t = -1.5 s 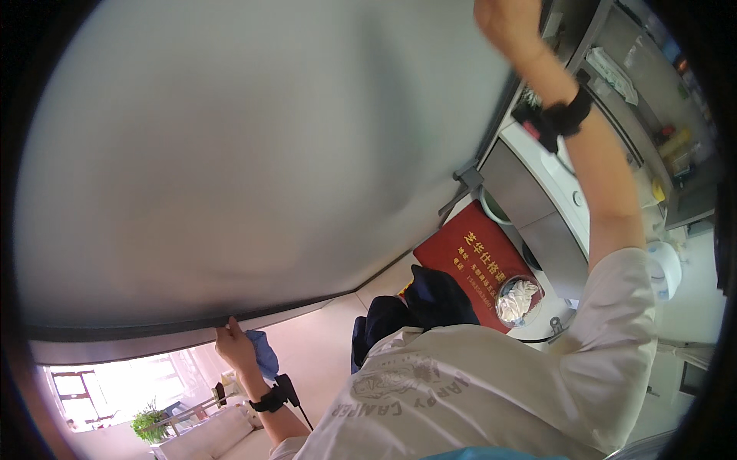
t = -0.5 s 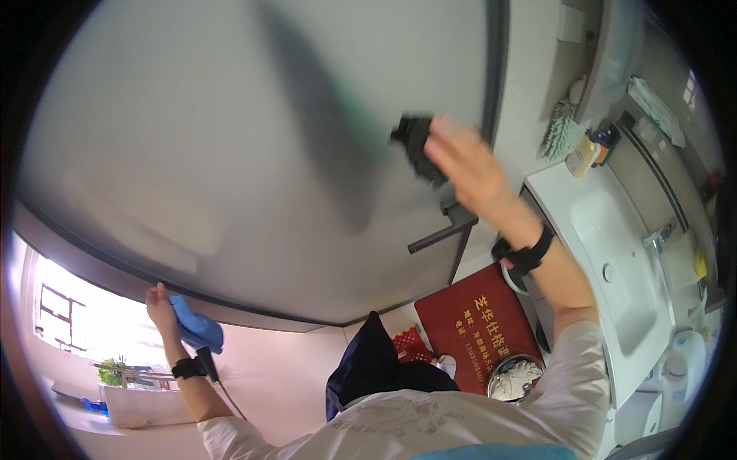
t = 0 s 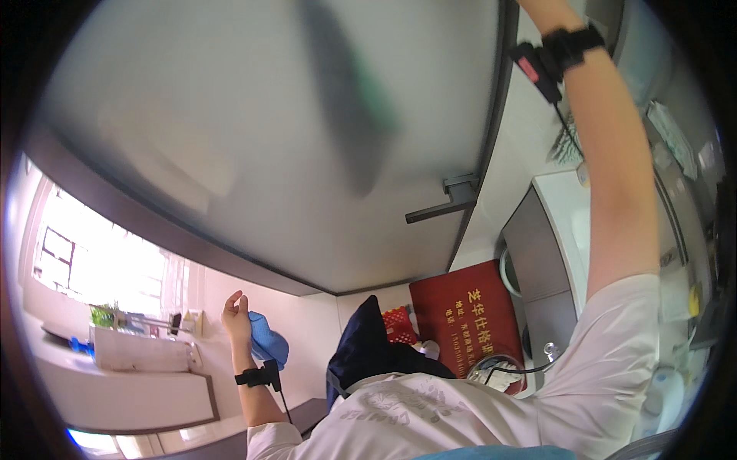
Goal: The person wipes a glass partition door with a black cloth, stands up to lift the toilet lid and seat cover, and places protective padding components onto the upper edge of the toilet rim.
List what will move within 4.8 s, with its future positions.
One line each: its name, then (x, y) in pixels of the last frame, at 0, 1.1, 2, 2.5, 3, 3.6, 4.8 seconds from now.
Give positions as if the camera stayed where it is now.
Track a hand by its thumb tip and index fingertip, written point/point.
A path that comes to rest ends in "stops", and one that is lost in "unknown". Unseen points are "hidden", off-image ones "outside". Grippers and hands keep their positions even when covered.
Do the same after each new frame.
black cloth: hidden (436, 23) (376, 139) (361, 154) (358, 143) (325, 192) (321, 216)
blue cloth: (267, 340) (291, 342) (280, 331) (278, 335) (282, 336) (285, 348) (289, 359)
left hand: (242, 297)/(239, 292) (272, 298)/(271, 296) (270, 292)/(269, 290) (266, 297)/(265, 294) (270, 298)/(269, 295) (273, 313)/(272, 310) (276, 326)/(276, 324)

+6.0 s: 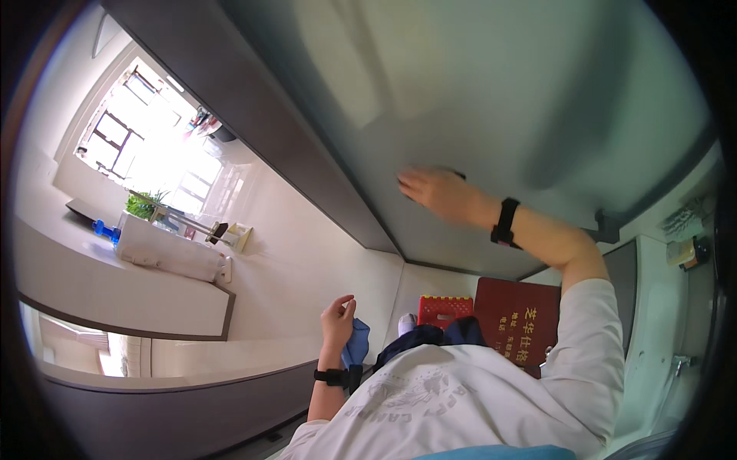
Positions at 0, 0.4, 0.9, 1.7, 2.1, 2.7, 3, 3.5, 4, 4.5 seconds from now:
black cloth: (451, 175) (423, 170) (389, 165) hidden hidden (392, 188) (400, 206) (435, 62) (668, 135) (627, 146)
blue cloth: (357, 342) (364, 330) (356, 325) (353, 267) (372, 256) (382, 239) stops
left hand: (354, 304)/(353, 300) (357, 291)/(356, 288) (350, 286)/(350, 284) (360, 229)/(357, 219) (370, 224)/(366, 217) (371, 217)/(369, 220) stops
right hand: (426, 200)/(409, 190) outside (374, 180)/(357, 169) (295, 8)/outside unknown

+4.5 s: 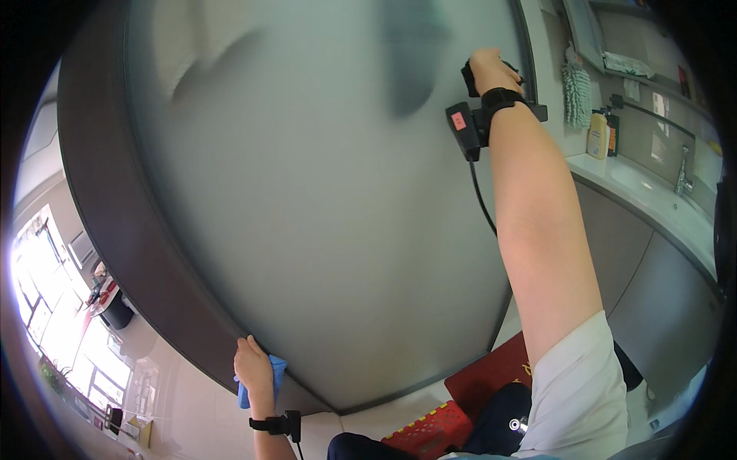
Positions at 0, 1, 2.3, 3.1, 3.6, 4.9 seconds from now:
black cloth: (474, 75) (385, 80) (382, 134) (303, 323) (271, 295) (515, 199)
blue cloth: (274, 377) (270, 380) (273, 381) (278, 398) (277, 400) (267, 389)
left hand: (249, 338)/(250, 349) (245, 340)/(244, 351) (245, 339)/(244, 352) (252, 356)/(249, 344) (253, 359)/(252, 350) (243, 341)/(241, 355)
right hand: (492, 52)/(517, 84) (386, 107)/(384, 74) (372, 160)/(382, 126) (303, 341)/(279, 338) (256, 319)/(236, 307) (512, 210)/(521, 189)

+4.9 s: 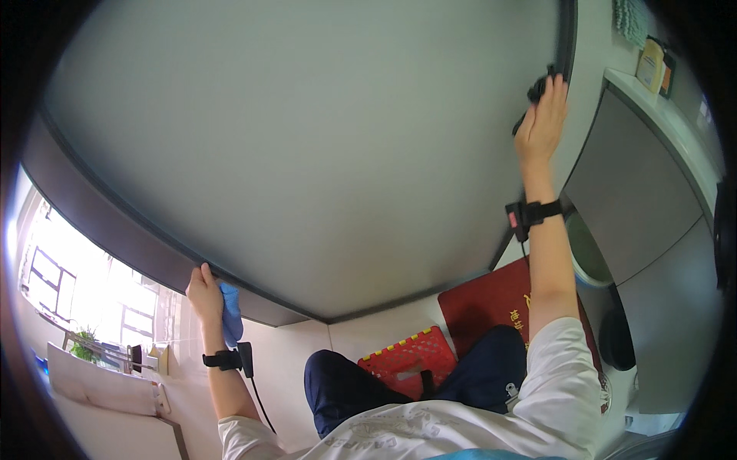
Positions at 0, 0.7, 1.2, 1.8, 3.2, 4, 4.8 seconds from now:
black cloth: (538, 92) (221, 234) (362, 180) (493, 194) (334, 309) (408, 224) (481, 254)
blue cloth: (231, 312) (230, 308) (230, 310) (232, 309) (280, 392) (269, 331) (253, 332)
left hand: (204, 263)/(206, 277) (204, 263)/(208, 276) (203, 264)/(206, 275) (206, 262)/(208, 276) (260, 362)/(258, 356) (244, 290)/(245, 295) (230, 285)/(230, 296)
right hand: (534, 106)/(548, 80) (246, 259)/(221, 247) (390, 197)/(366, 190) (485, 195)/(511, 184) (338, 317)/(318, 313) (400, 238)/(397, 220) (483, 252)/(497, 250)

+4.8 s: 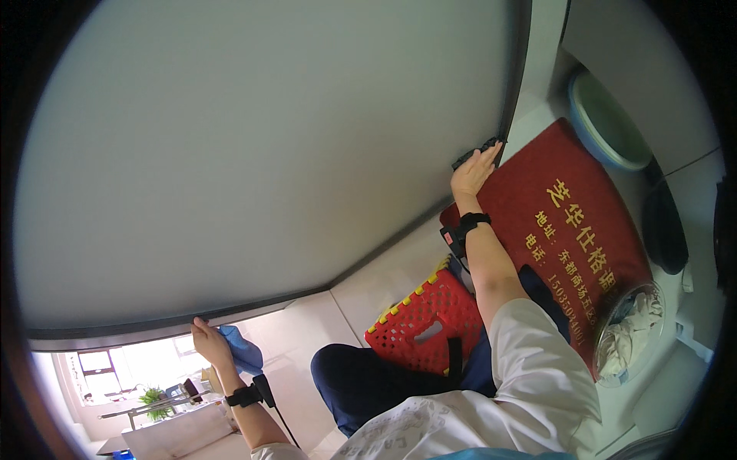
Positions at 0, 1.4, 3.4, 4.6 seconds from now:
black cloth: (476, 153) (295, 278) (475, 130) (486, 163)
right hand: (478, 150)/(496, 141) (303, 283)/(277, 292) (481, 129)/(488, 131) (492, 164)/(492, 166)

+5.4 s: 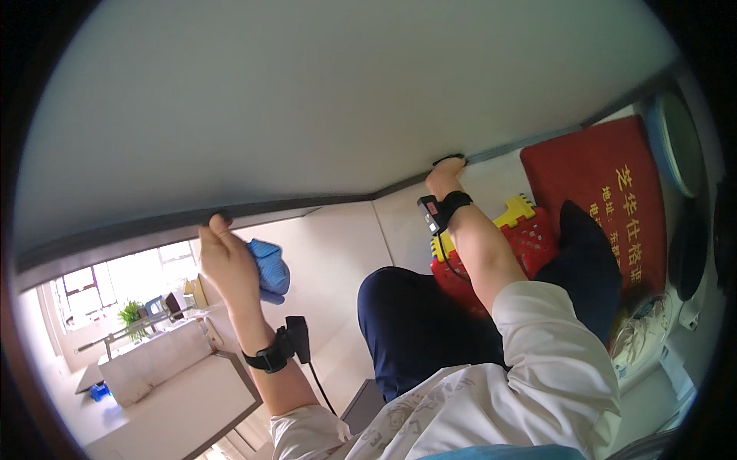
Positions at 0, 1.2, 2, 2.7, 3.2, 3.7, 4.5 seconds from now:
black cloth: (449, 160) (395, 205) (460, 198) (498, 237) (473, 216) (401, 198) (367, 190)
blue cloth: (269, 270) (277, 256) (410, 337) (446, 341) (467, 346) (357, 358) (325, 348)
left hand: (215, 215)/(225, 226) (225, 206)/(234, 220) (414, 263)/(417, 232) (448, 271)/(433, 246) (475, 287)/(462, 245) (328, 314)/(315, 291) (291, 329)/(284, 315)
right hand: (457, 153)/(450, 150) (382, 177)/(352, 190) (467, 188)/(429, 161) (539, 187)/(530, 146) (478, 258)/(468, 210) unknown

